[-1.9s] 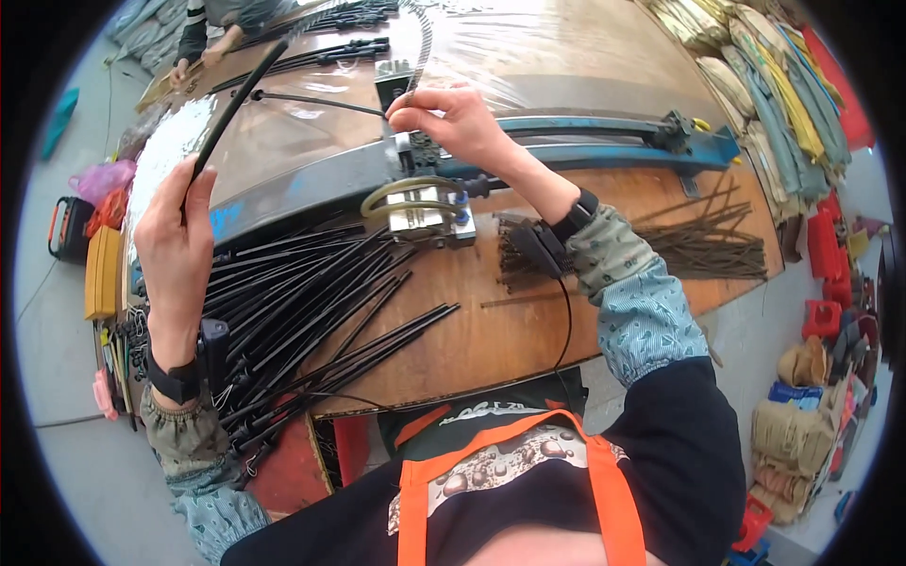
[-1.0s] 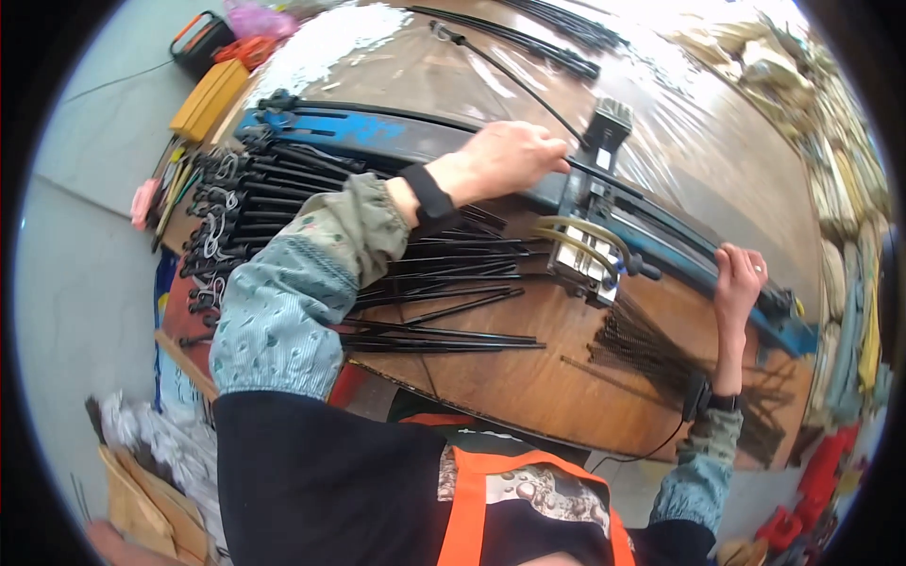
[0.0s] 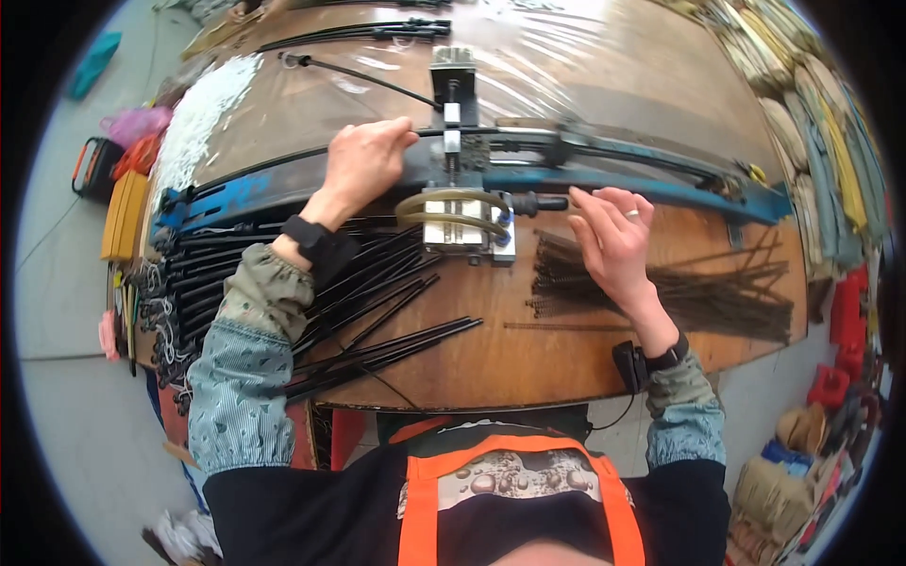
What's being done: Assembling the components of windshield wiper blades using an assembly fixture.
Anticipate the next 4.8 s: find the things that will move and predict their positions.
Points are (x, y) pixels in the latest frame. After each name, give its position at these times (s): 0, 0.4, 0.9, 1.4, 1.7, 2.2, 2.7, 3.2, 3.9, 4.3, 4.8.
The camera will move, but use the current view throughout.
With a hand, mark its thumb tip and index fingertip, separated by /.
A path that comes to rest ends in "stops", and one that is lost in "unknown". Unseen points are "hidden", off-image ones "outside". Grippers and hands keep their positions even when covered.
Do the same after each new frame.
black plastic rod with knob end: hidden hidden hidden (330, 358) (355, 365) (404, 302) (461, 290) (443, 257) (581, 138) (529, 164) (456, 160)
long coil spring: (573, 327) (573, 327) (592, 331) (551, 311) (577, 344) (592, 363) (668, 381) (658, 344) (705, 249) (705, 260) (688, 252)
left hand: (414, 137)/(405, 139) (415, 141)/(405, 145) (372, 210)/(363, 212) (455, 338)/(448, 325) (472, 358)/(470, 336) (512, 348)/(498, 333) (540, 337)/(521, 327) (578, 321)/(571, 298) (609, 180)/(642, 169) (577, 186)/(612, 174) (494, 176)/(544, 158)
right hand: (578, 217)/(575, 190) (555, 217)/(552, 200) (529, 326)/(525, 313) (519, 314)/(514, 307) (536, 330)/(522, 310) (562, 355)/(557, 333) (579, 366)/(587, 342) (617, 321)/(634, 282) (689, 250)/(711, 227) (668, 233)/(692, 203) (641, 231)/(644, 211)

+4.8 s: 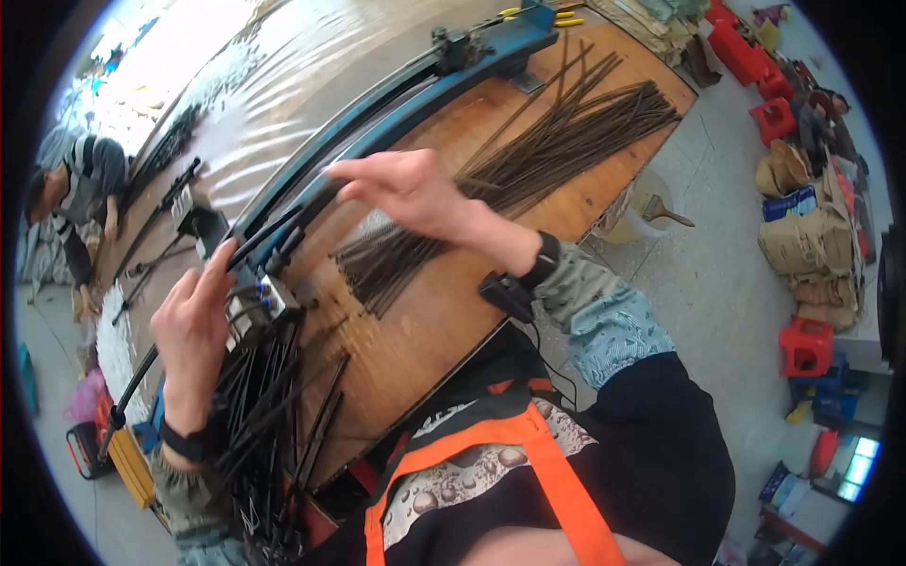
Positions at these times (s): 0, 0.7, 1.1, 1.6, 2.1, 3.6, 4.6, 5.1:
black plastic rod with knob end: (184, 308) (132, 369) (160, 376) (201, 309) (205, 307) hidden (157, 309) (157, 309)
black plastic rod with knob end: hidden hidden hidden hidden hidden (223, 463) (106, 411) (134, 409)
long coil spring: (368, 177) (147, 231) (160, 257) (308, 158) (315, 157) hidden hidden hidden
long coil spring: hidden hidden hidden hidden hidden (299, 385) (150, 207) (159, 270)
left hand: (218, 285)/(224, 247) (122, 403)/(110, 389) (144, 395)/(132, 381) (208, 287)/(203, 286) (212, 276)/(210, 284) (214, 452)/(208, 451) (114, 397)/(102, 382) (139, 410)/(126, 393)
right hand: (352, 194)/(343, 176) (195, 274)/(198, 266) (208, 260)/(211, 248) (330, 129)/(337, 123) (337, 130)/(343, 124) (339, 368)/(326, 363) (200, 261)/(202, 256) (201, 295)/(205, 284)

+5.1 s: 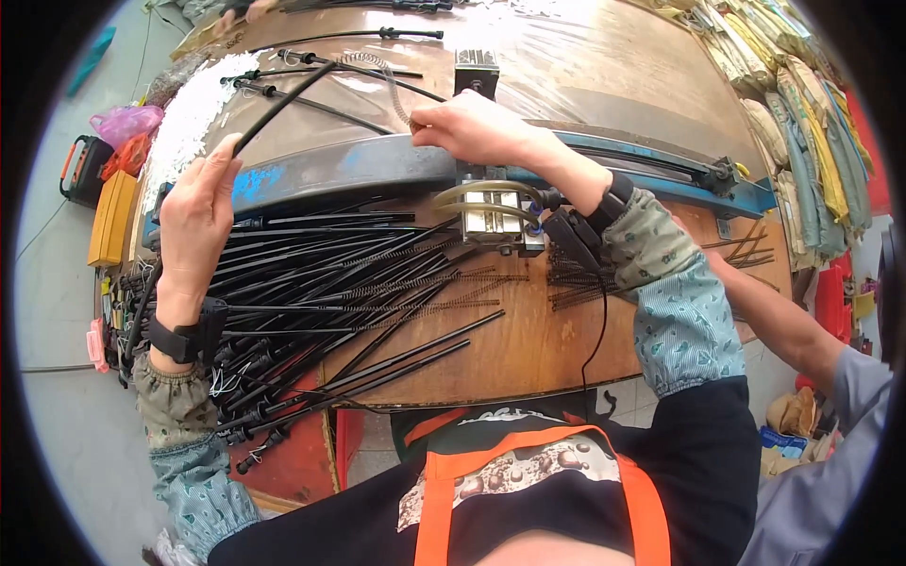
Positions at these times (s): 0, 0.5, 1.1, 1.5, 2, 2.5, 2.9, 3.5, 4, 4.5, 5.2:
black plastic rod with knob end: (226, 156) (325, 136) (327, 142) (333, 141) (347, 143) hidden hidden hidden (347, 86) stops
black plastic rod with knob end: hidden hidden hidden hidden hidden hidden hidden (245, 289) (174, 135) (230, 162) (336, 138)
long coil spring: (385, 71) (579, 128) (582, 138) (571, 139) hidden hidden hidden hidden hidden hidden hidden
long coil spring: hidden hidden hidden hidden hidden hidden hidden (408, 277) (473, 28) (409, 47) (600, 143)
black fixture lever handle: (556, 200) (556, 200) (556, 200) (556, 200) (575, 207) (568, 197) stops
left hand: (232, 163)/(237, 131) (393, 129)/(403, 119) (430, 131)/(415, 135) (431, 133)/(421, 134) (427, 135)/(419, 137) (352, 122)/(354, 111) (394, 345)/(390, 336) (257, 288)/(263, 273) (217, 121)/(225, 89) (240, 165)/(241, 137) (439, 136)/(438, 124)
right hand: (419, 136)/(427, 131) (627, 141)/(629, 141) (622, 142)/(624, 142) (617, 173)/(610, 154) (569, 213)/(569, 196) (583, 354)/(583, 344) (572, 336)/(571, 329) (466, 294)/(462, 284) (492, 106)/(481, 102) (433, 118)/(435, 115) (640, 150)/(643, 148)

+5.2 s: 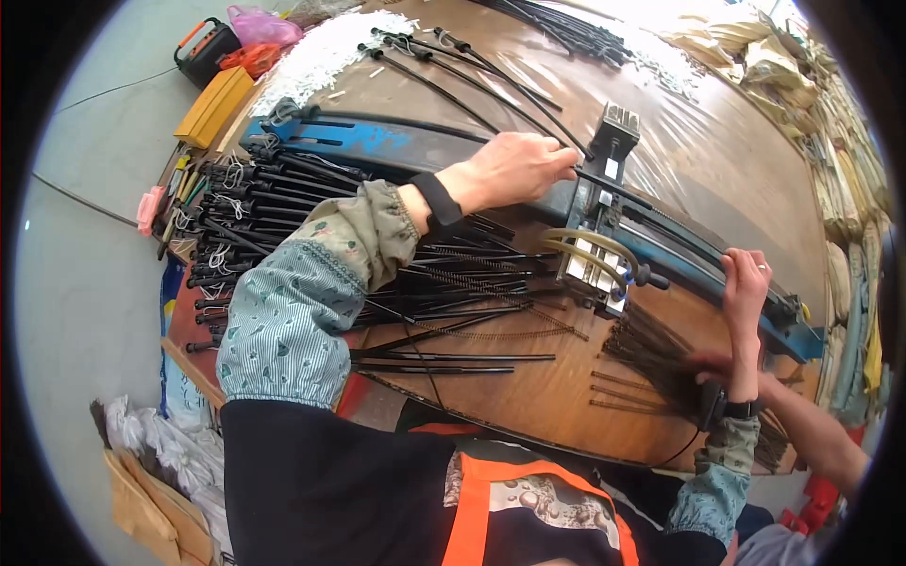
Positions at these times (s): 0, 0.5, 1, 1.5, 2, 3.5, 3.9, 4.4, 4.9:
black plastic rod with knob end: (467, 134) (462, 135) (484, 138) (502, 141) hidden hidden hidden hidden hidden
black plastic rod with knob end: hidden hidden hidden hidden (354, 211) (377, 103) (359, 120) (469, 130) (462, 140)
long coil spring: (694, 236) (679, 224) (650, 207) hidden hidden hidden hidden hidden hidden
long coil spring: hidden hidden hidden hidden (494, 289) (628, 93) (545, 92) (690, 231) (682, 228)
left hand: (560, 173)/(563, 162) (559, 170)/(547, 164) (560, 166)/(549, 162) (565, 164)/(554, 161) (378, 223)/(375, 215) (396, 115)/(436, 77) (374, 126)/(399, 91) (539, 164)/(545, 157) (550, 167)/(538, 161)
right hand: (725, 255)/(728, 255) (714, 247)/(716, 245) (664, 303)/(670, 282) (644, 278)/(652, 265) (513, 339)/(512, 330) (611, 174)/(610, 172) (563, 159)/(571, 161) (721, 250)/(724, 253) (712, 247)/(717, 251)

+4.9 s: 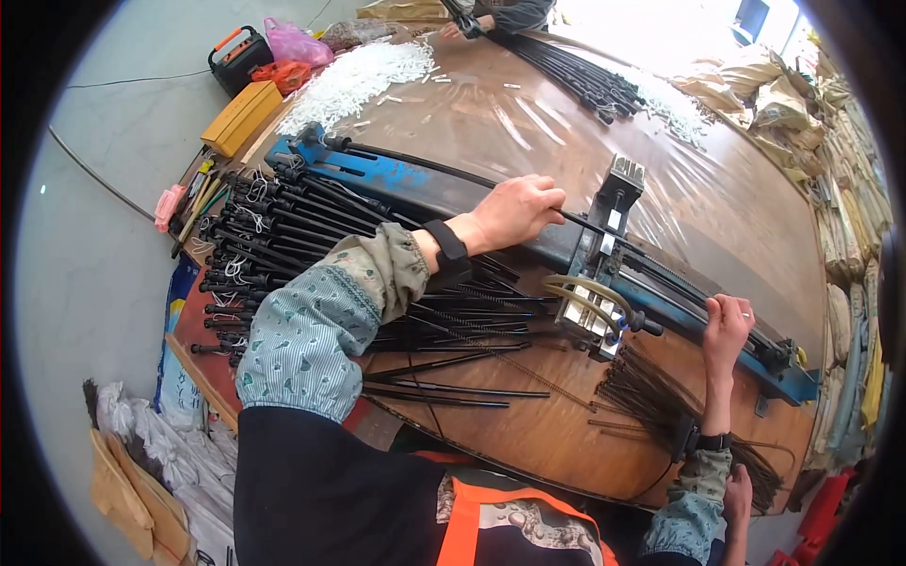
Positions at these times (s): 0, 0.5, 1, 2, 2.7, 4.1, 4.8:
black plastic rod with knob end: (481, 181) (482, 178) (476, 198) (468, 96) stops
black plastic rod with knob end: hidden hidden hidden (352, 259) (399, 152) (489, 184) (488, 185)
long coil spring: (682, 279) (649, 247) hidden hidden hidden hidden hidden
long coil spring: hidden hidden hidden (535, 332) (596, 128) (686, 282) hidden
left hand: (561, 215)/(550, 209) (560, 207)/(548, 205) (554, 235)/(548, 233) (372, 279)/(390, 264) (416, 163)/(436, 137) (582, 230)/(575, 221) (568, 221)/(570, 216)
right hand: (711, 298)/(715, 302) (654, 324)/(665, 302) (629, 337)/(639, 330) (568, 401)/(570, 400) (582, 213)/(584, 212) (718, 308)/(721, 299) (657, 336)/(660, 320)

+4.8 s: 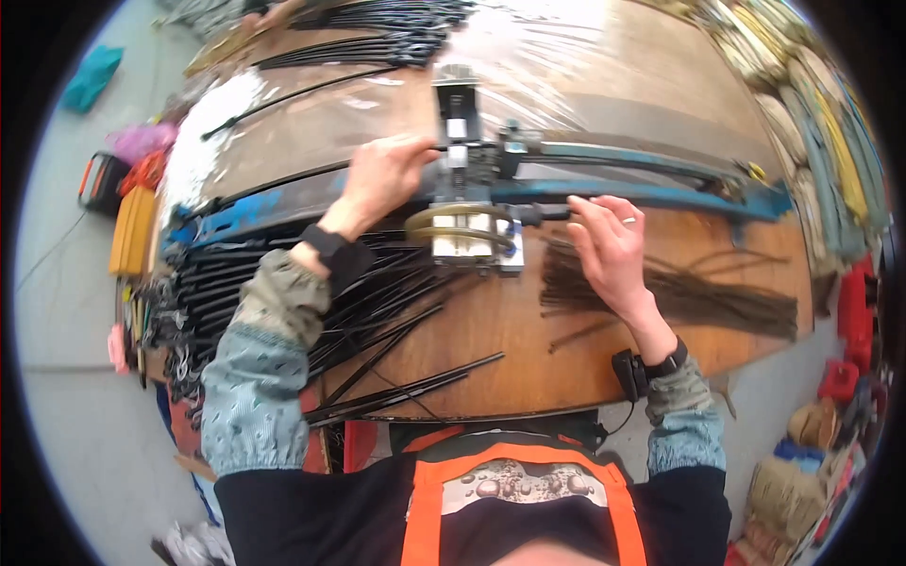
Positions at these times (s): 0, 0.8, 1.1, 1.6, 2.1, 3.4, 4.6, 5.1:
black plastic rod with knob end: (340, 166) (270, 166) (261, 183) stops
black plastic rod with knob end: hidden hidden (261, 334) (259, 326) (217, 159) (332, 163) (325, 133) (288, 106)
long coil spring: hidden hidden (406, 313) (400, 312) (456, 46) (582, 149) hidden hidden
left hand: (430, 155)/(431, 149) (328, 141)/(330, 128) (298, 332)/(292, 331) (269, 335)/(272, 320) (208, 181)/(212, 150) (415, 150)/(407, 153) (375, 136)/(369, 129) (269, 299)/(269, 288)
right hand: (581, 222)/(575, 205) (529, 326)/(530, 319) (482, 319)/(466, 305) (462, 326)/(457, 313) (456, 128)/(454, 123) (624, 152)/(631, 153) (527, 299)/(518, 278) (450, 310)/(438, 293)

